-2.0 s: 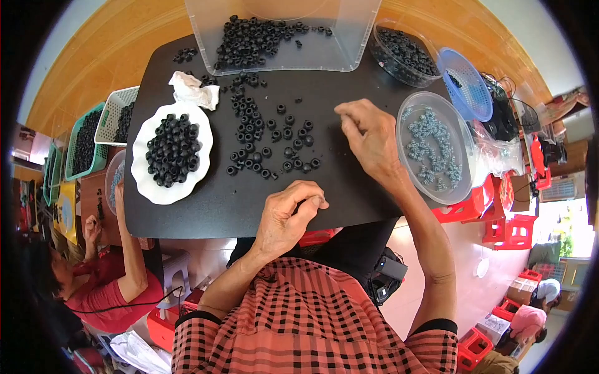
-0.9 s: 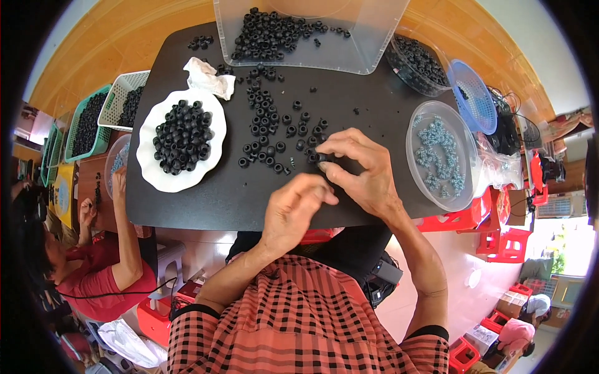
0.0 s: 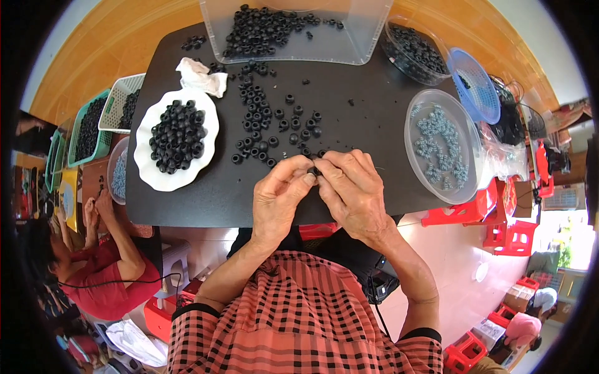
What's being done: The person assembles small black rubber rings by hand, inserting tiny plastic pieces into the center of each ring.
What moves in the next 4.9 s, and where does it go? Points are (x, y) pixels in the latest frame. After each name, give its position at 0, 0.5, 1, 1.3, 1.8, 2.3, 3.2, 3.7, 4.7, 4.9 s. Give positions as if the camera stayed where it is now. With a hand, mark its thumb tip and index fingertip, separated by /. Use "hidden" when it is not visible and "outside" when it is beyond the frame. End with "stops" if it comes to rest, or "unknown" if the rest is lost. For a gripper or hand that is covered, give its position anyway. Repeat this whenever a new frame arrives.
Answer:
black rubber ring: (314, 172) (236, 186) (167, 200) (167, 200) hidden hidden (231, 196) (276, 188) (265, 189) (263, 189)
left hand: (307, 179)/(309, 161) (301, 182)/(316, 176) (259, 226)/(259, 216) (174, 209)/(148, 197) (191, 205)/(169, 188) (185, 190)/(173, 170) (231, 198)/(245, 187) (268, 186)/(288, 180) (264, 193)/(277, 180) (265, 191)/(276, 179)
right hand: (322, 181)/(320, 164) (303, 166)/(296, 156) (325, 163)/(312, 155) (326, 165)/(317, 157) (322, 167)/(312, 161) (320, 170)/(310, 162) (289, 193)/(276, 175) (287, 194)/(278, 177) (294, 161)/(292, 154) (294, 162)/(294, 160)

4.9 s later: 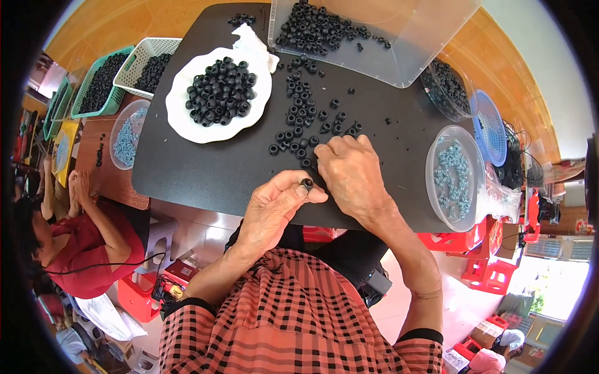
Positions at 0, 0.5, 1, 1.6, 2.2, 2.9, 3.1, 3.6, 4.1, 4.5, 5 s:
black rubber ring: (307, 184) (340, 192) (354, 197) (352, 194) (348, 191) (357, 188) stops
small light-blue spring: (328, 164) (340, 186) hidden hidden hidden hidden hidden hidden hidden hidden hidden
left hand: (299, 187)/(312, 177) (327, 192)/(339, 188) (342, 199)/(349, 195) (341, 197)/(348, 192) (339, 198)/(347, 191) (340, 192)/(348, 185) (342, 193)/(349, 185) (343, 191)/(352, 182) (341, 189)/(352, 181) (342, 191)/(352, 185) (341, 188)/(349, 186)
right hand: (327, 164)/(328, 162) (345, 188)/(345, 182) (350, 203)/(355, 199) (365, 161)/(363, 154) (346, 157)/(341, 149) (360, 191)/(356, 185) (360, 192)/(356, 186) (353, 197)/(353, 180) (349, 195)/(351, 180) (346, 198)/(352, 173) (340, 194)/(351, 171)

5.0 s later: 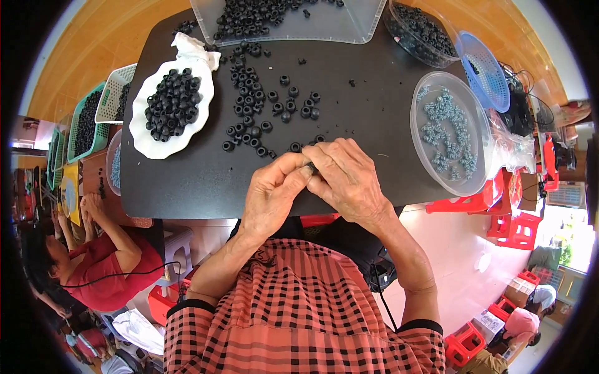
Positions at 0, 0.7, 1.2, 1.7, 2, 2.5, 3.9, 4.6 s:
left hand: (308, 171)/(317, 166) (306, 167)/(316, 164) (316, 177)/(319, 168) (306, 163)/(318, 158) (310, 165)/(321, 163) (308, 162)/(319, 163) (318, 169)/(329, 178) (325, 175)/(335, 178)
right hand: (310, 176)/(310, 150) (315, 168)/(330, 165) (314, 168)/(334, 175) (309, 174)/(316, 146) (311, 171)/(318, 148) (314, 169)/(319, 145) (324, 52)/(316, 47) (289, 64)/(284, 58)

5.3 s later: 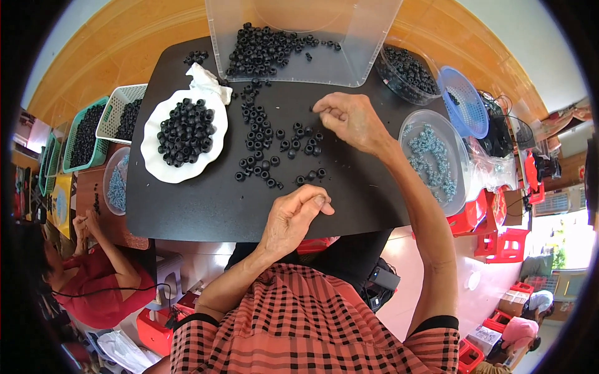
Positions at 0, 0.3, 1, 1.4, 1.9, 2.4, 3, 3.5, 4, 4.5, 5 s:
black rubber ring: (298, 127) (298, 127) (307, 181) (317, 190) (325, 195) (323, 197) (320, 201) (323, 207) (314, 197) (316, 199) (318, 201)
left hand: (321, 198)/(327, 200) (321, 199)/(329, 202) (311, 186)/(310, 170) (317, 199)/(322, 183) (311, 191)/(333, 197) (311, 198)/(325, 191) (313, 201)/(329, 205) (316, 212)/(330, 211) (308, 204)/(322, 197) (312, 205)/(323, 200) (315, 205)/(326, 201)
right hand: (328, 117)/(321, 108) (312, 129)/(308, 119) (319, 187)/(314, 176) (333, 195)/(329, 182) (324, 203)/(323, 186) (323, 208)/(318, 189) (353, 125)/(352, 116) (357, 142)/(354, 136) (429, 153)/(425, 150) (434, 159)/(433, 154) (412, 163)/(413, 153)

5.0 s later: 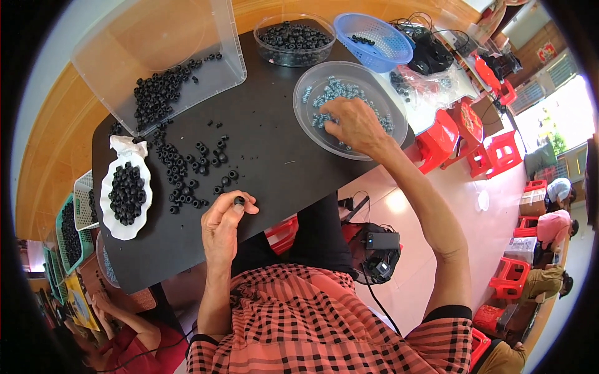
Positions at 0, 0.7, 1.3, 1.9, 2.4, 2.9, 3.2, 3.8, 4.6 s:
black rubber ring: (239, 201) (240, 201) (241, 201) (240, 202) (241, 203) (244, 203) (244, 203) (250, 202) (251, 201)
bunch of light-blue springs: hidden hidden hidden hidden (316, 123) (321, 121) (325, 108) (250, 142) hidden
right hand: (329, 121)/(326, 111) (339, 119)/(334, 112) (344, 115)/(342, 108) (336, 123)/(331, 115) (320, 126)/(319, 115) (323, 124)/(320, 115) (323, 112)/(320, 105) (260, 119)/(260, 105) (263, 139)/(254, 130)

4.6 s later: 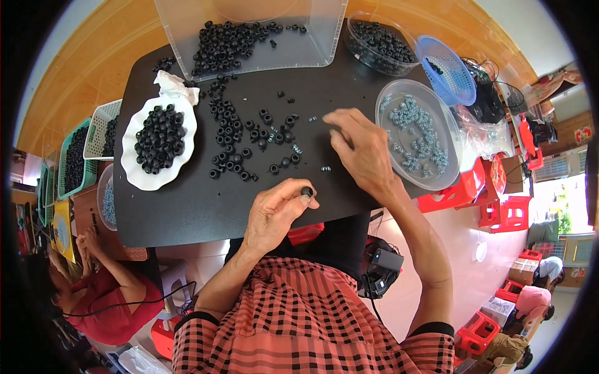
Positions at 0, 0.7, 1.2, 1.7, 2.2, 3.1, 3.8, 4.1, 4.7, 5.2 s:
black rubber ring: (306, 192) (294, 177) (303, 183) (303, 180) (308, 179) (300, 209) (302, 218) (292, 218) (282, 194) (291, 194)
tiny black plastic plug: (254, 178) (254, 178) (254, 178) (254, 178) (254, 178) (254, 178) hidden hidden (286, 190) (292, 193)
left hand: (305, 198)/(312, 191) (292, 181)/(304, 179) (302, 189)/(307, 180) (301, 185)/(313, 182) (301, 182)/(316, 181) (297, 214)/(309, 211) (300, 227)/(299, 214) (290, 227)/(292, 214) (280, 202)/(291, 196) (287, 199)/(297, 196)
right hand: (337, 134)/(332, 121) (321, 172)/(320, 165) (317, 189)/(318, 184) (315, 185)/(310, 179) (317, 182)/(312, 176) (316, 180)/(311, 171) (267, 175)/(258, 166) (265, 175)/(260, 168) (297, 193)/(284, 184) (305, 192)/(294, 184)

